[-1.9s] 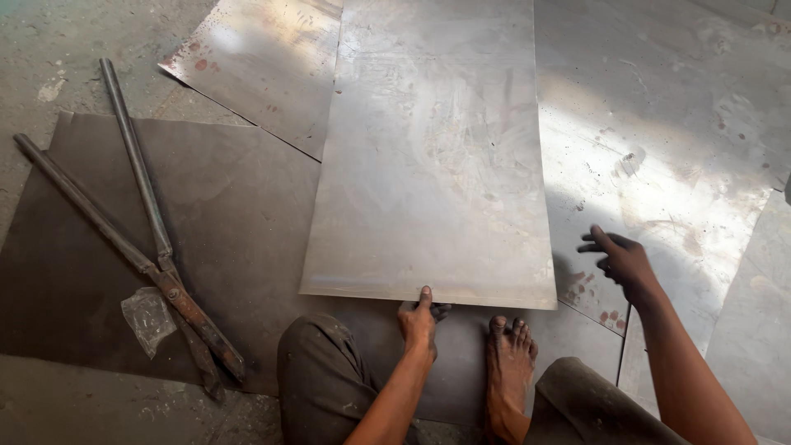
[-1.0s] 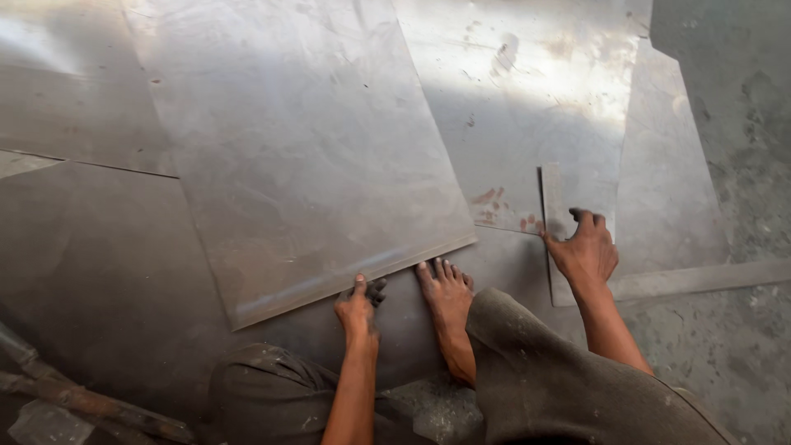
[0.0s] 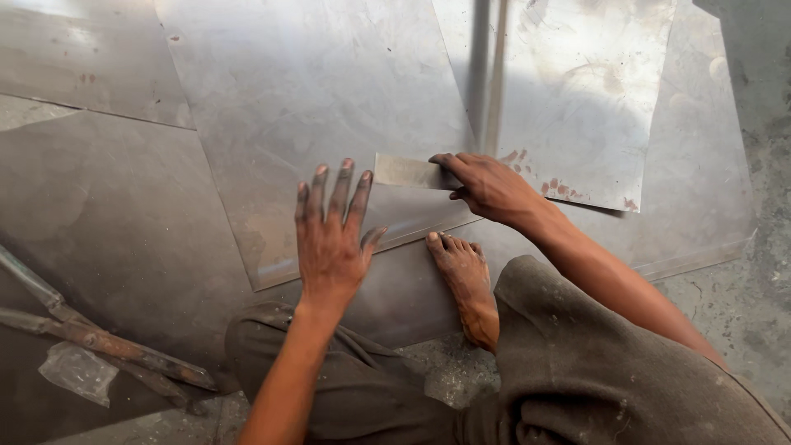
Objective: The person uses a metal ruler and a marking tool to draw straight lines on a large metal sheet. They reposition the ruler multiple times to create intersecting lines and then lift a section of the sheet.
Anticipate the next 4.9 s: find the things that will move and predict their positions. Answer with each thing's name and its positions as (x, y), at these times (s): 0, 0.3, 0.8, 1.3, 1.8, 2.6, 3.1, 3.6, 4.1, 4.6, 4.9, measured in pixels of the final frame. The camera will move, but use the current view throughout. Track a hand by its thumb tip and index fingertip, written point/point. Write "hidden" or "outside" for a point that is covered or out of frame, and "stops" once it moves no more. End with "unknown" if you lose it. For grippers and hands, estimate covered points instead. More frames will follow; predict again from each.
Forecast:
L-shaped steel square ruler: (497, 68) (429, 89) (446, 114) (448, 108) (449, 106) (445, 94) (449, 124) (445, 104) (437, 78) (434, 69) (439, 87)
small yellow marking tool: hidden hidden hidden hidden hidden hidden hidden (508, 152) outside (460, 18) (466, 55)
left hand: (380, 229)/(359, 185) (324, 238)/(318, 219) (361, 259)/(359, 230) (363, 261)/(362, 242) (362, 261)/(363, 242) (361, 268)/(362, 240) (361, 265)/(362, 242) (357, 263)/(360, 247) (449, 106)/(429, 46) (439, 89)/(431, 45) (447, 105)/(431, 43)
right hand: (453, 196)/(437, 158) (428, 222)/(407, 198) (466, 228)/(449, 208) (472, 236)/(452, 210) (467, 232)/(455, 212) (466, 233)/(451, 208) (514, 190)/(500, 172) (515, 159)/(508, 143) outside unknown

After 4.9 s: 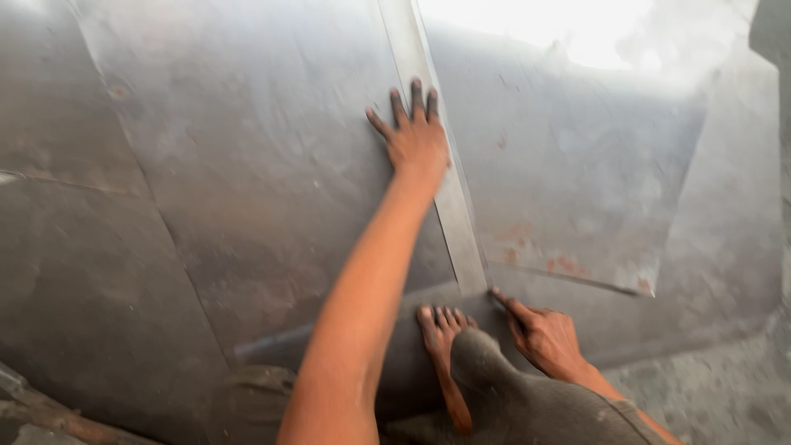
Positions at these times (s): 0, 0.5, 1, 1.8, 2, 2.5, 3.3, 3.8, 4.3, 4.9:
L-shaped steel square ruler: (435, 155) (440, 162) (448, 195) (435, 173) (436, 172) (432, 164) (432, 164) (431, 163) (429, 158) (427, 149)
small yellow marking tool: (468, 119) (478, 192) hidden hidden hidden hidden hidden hidden hidden outside
left hand: (445, 161)/(428, 89) (425, 282)/(417, 231) (342, 335)/(347, 309) (335, 338)/(335, 319) (334, 338)/(335, 318) (329, 344)/(333, 314) (327, 345)/(331, 316) (328, 337)/(329, 314) (326, 339)/(330, 316) (438, 184)/(421, 107)
right hand: (504, 301)/(491, 275) (490, 212)/(485, 191) (464, 310)/(443, 283) (457, 306)/(441, 280) (458, 304)/(441, 281) (457, 301)/(440, 282) (457, 304)/(442, 283) (456, 301)/(441, 281) (484, 249)/(469, 230) outside

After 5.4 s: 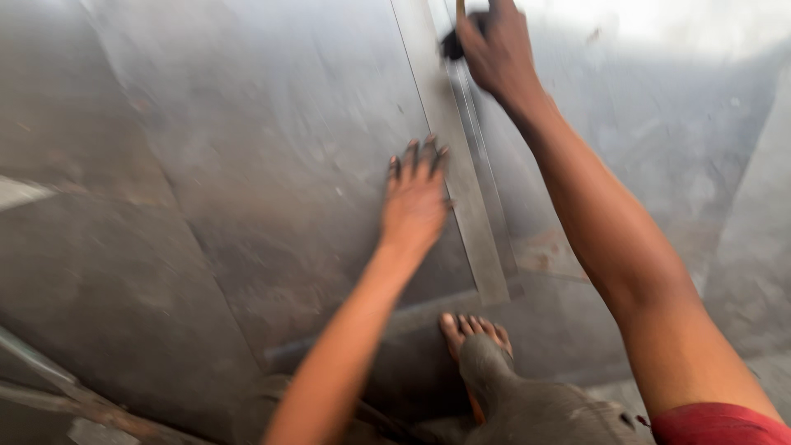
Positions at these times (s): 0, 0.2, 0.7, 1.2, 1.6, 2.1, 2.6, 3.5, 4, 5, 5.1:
large rectangular metal sheet: (290, 136) (290, 136) (290, 136) (290, 136) (290, 136) (290, 136) (290, 136) (290, 136) (290, 136) (326, 177) (326, 172)
L-shaped steel square ruler: (454, 155) (454, 155) (465, 170) (466, 174) (464, 183) (464, 185) (451, 154) (451, 149) (454, 150) (446, 192) (448, 173)
small yellow marking tool: (461, 10) (499, 193) hidden hidden hidden hidden (554, 93) (508, 102) (484, 107) hidden hidden
left hand: (453, 209)/(440, 153) (406, 304)/(394, 272) (358, 342)/(361, 324) (360, 348)/(360, 319) (363, 350)/(360, 320) (358, 348)/(359, 320) (451, 224)/(438, 174) (454, 178)/(448, 129) (475, 241)/(461, 170) (267, 311)/(231, 327) (268, 307)/(236, 321)
right hand: (459, 16)/(460, 4) (505, 203)/(492, 166) (489, 316)/(467, 287) (496, 317)/(468, 288) (495, 318)/(468, 288) (497, 302)/(483, 263) (551, 103)/(550, 86) (492, 206)/(490, 183) (486, 117)/(476, 95) (433, 322)/(411, 305) (427, 319)/(406, 301)

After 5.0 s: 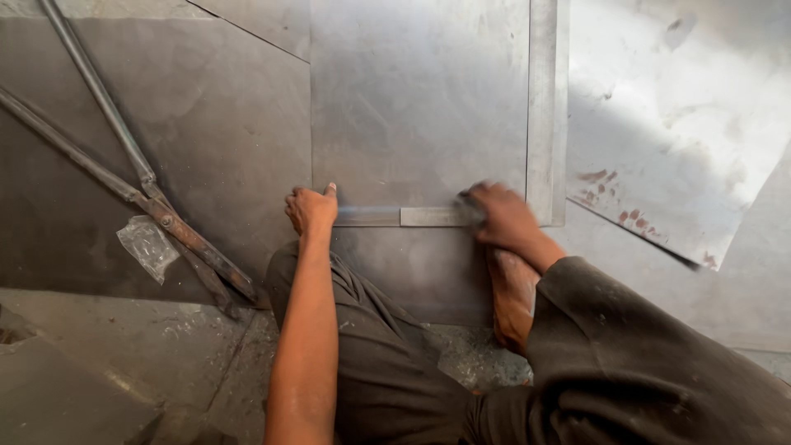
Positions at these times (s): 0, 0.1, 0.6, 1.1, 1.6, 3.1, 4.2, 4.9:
large rectangular metal sheet: (433, 80) (434, 78) (474, 66) (484, 61) stops
L-shaped steel square ruler: (541, 87) (542, 82) (597, 83) (590, 94) (482, 71) (446, 152) stops
small yellow marking tool: hidden hidden hidden hidden hidden (633, 178) (576, 163) (573, 163)
left hand: (333, 187)/(295, 193) (334, 185)/(300, 192) (381, 194)/(365, 197) (469, 230)/(466, 205) (479, 172)/(460, 170) (398, 168)/(380, 137) (396, 174)/(376, 143) (397, 169)/(382, 139)
right hand: (482, 221)/(469, 197) (471, 227)/(461, 203) (527, 220)/(519, 182) (544, 216)/(539, 190) (560, 185)/(545, 171) (648, 175)/(659, 179) (570, 167)/(572, 156) (574, 203)/(578, 205)

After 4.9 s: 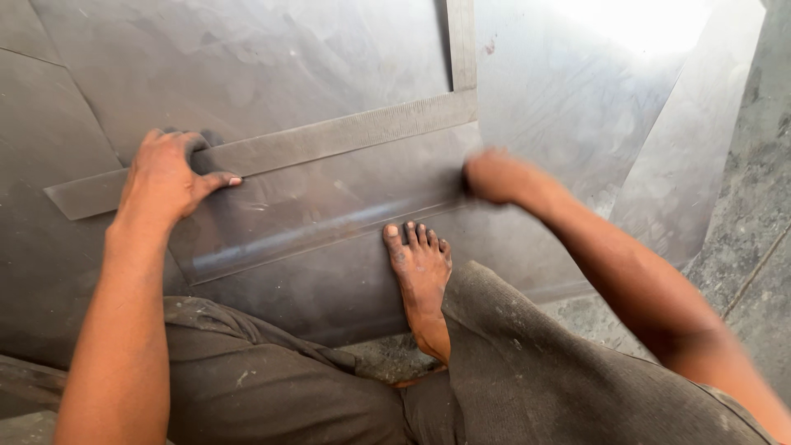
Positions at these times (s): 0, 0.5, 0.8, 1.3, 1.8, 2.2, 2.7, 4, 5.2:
L-shaped steel square ruler: (297, 146) (293, 147) (294, 146) (266, 159) (271, 161) (301, 146) stops
small yellow marking tool: (458, 139) (455, 139) (453, 133) (429, 144) (402, 155) (380, 164) (205, 209) (198, 203) hidden
left hand: (238, 181)/(203, 140) (239, 184)/(203, 144) (240, 183)/(203, 147) (130, 220)/(67, 177) (128, 226)/(73, 186) (126, 213)/(82, 179) (139, 208)/(100, 180) stops
right hand: (467, 176)/(471, 176) (453, 143)/(456, 133) (455, 150)/(459, 149) (419, 167)/(435, 146) (421, 172)/(429, 172) (384, 165)/(384, 159) (213, 214)/(200, 202) (201, 209)/(195, 199) (249, 255)/(244, 253)

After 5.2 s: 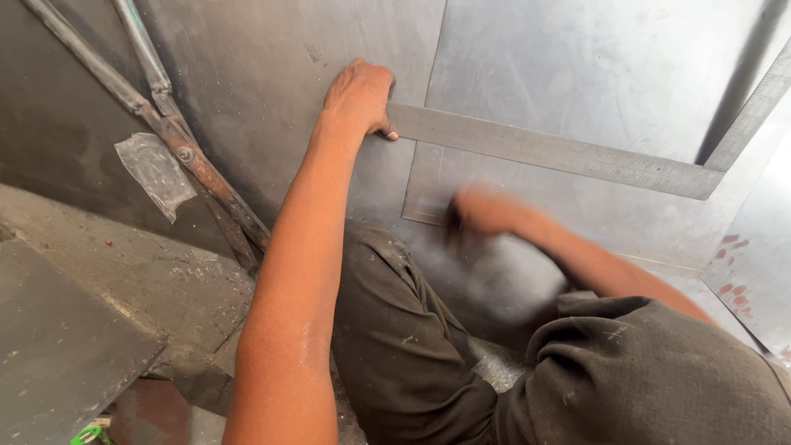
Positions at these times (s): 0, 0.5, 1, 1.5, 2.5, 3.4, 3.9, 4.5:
small yellow marking tool: hidden (450, 155) (454, 171) (457, 187) (442, 153) (432, 149) stops
right hand: (452, 221)/(447, 217) (451, 161)/(452, 154) (450, 233)/(435, 223) (462, 197)/(453, 183) (437, 159)/(440, 149) (435, 153)/(441, 154) stops

